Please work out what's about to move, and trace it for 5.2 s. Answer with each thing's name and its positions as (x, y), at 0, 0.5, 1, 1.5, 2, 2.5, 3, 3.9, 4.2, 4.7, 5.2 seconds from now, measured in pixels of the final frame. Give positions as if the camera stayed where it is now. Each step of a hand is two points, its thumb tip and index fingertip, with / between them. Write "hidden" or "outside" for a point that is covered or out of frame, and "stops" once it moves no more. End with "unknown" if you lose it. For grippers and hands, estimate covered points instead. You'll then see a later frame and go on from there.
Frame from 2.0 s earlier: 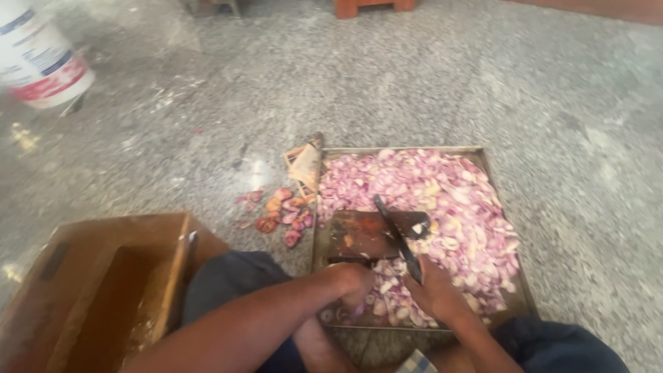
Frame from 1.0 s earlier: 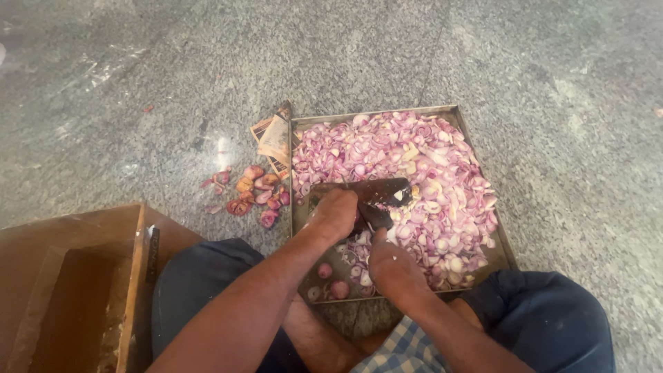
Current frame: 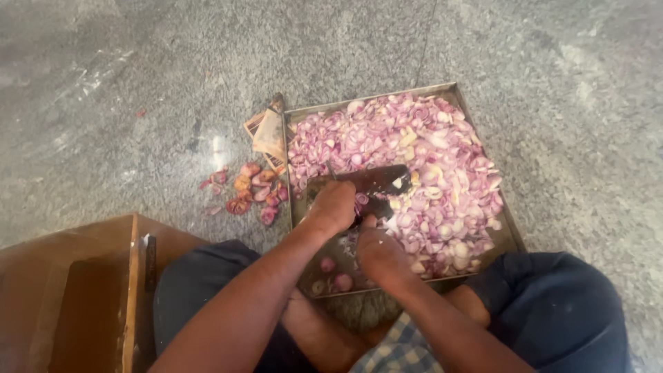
dark-bladed knife: (352, 205) (364, 201) (359, 203) (363, 211) (367, 210) (369, 199) (379, 200) (360, 206) (363, 205) (361, 209) (358, 212)
peeled red onion: (358, 201) (364, 202) (366, 201) (366, 200) (369, 197) (380, 192) hidden hidden hidden hidden hidden
peeled red onion: (343, 282) (343, 282) (343, 282) (343, 282) (343, 282) (343, 282) (344, 251) (347, 199) (356, 200) stops
left hand: (349, 203)/(349, 201) (353, 199)/(352, 198) (354, 197)/(356, 194) (355, 200)/(357, 197) (357, 196)/(358, 194) (346, 219)/(347, 213) (349, 278)/(352, 268) (347, 194)/(344, 193) (354, 202)/(351, 197) (352, 196)/(350, 194) (353, 196)/(349, 193)
right hand: (366, 237)/(372, 210) (383, 242)/(386, 217) (380, 231)/(382, 215) (378, 234)/(382, 220) (377, 236)/(385, 215) (390, 236)/(392, 211) (392, 238)/(402, 222) (371, 247)/(381, 231) (386, 245)/(388, 228) (374, 232)/(377, 219) (371, 233)/(374, 223)

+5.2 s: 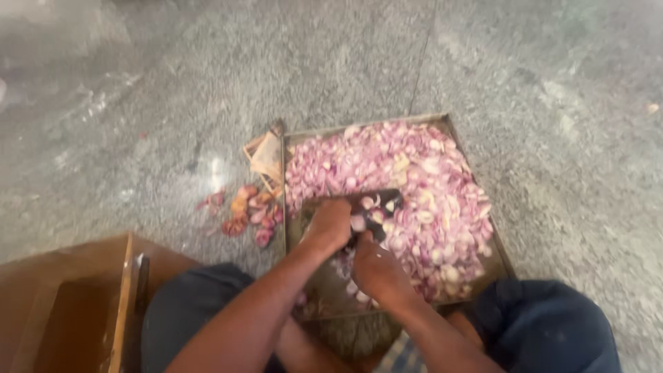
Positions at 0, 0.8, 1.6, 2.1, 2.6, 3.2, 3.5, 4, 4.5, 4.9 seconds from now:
dark-bladed knife: (353, 233) (355, 224) (358, 230) (359, 228) (368, 218) (372, 227) (366, 218) (355, 221) (356, 225) (353, 229)
peeled red onion: (299, 299) hidden hidden hidden hidden hidden hidden (334, 233) (341, 234) (349, 225)
left hand: (348, 217)/(344, 214) (349, 219)/(351, 215) (353, 217)/(354, 216) (353, 222)/(355, 219) (350, 230)/(351, 224) (316, 301)/(319, 291) (333, 254)/(333, 241) (342, 220)/(339, 213) (343, 217)/(347, 216) (346, 217)/(348, 218)
right hand: (366, 255)/(368, 244) (376, 254)/(381, 243) (369, 254)/(377, 239) (377, 264)/(383, 245) (384, 258)/(392, 235) (382, 263)/(389, 247) (375, 259)/(385, 241) (367, 266)/(377, 245) (372, 260)/(375, 248) (365, 255)/(369, 243)

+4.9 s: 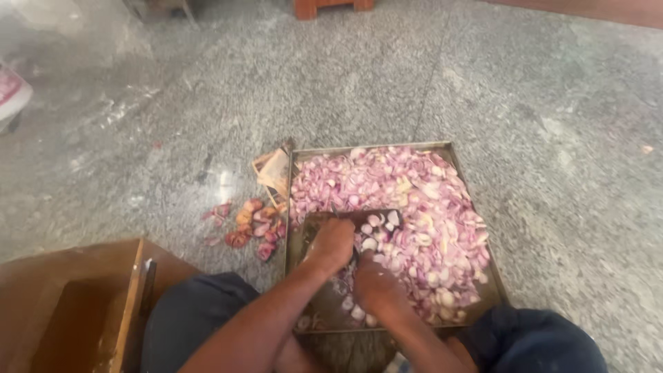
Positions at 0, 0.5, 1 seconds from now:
right hand: (364, 275)/(369, 263) (383, 280)/(386, 262) (368, 279)/(376, 266)

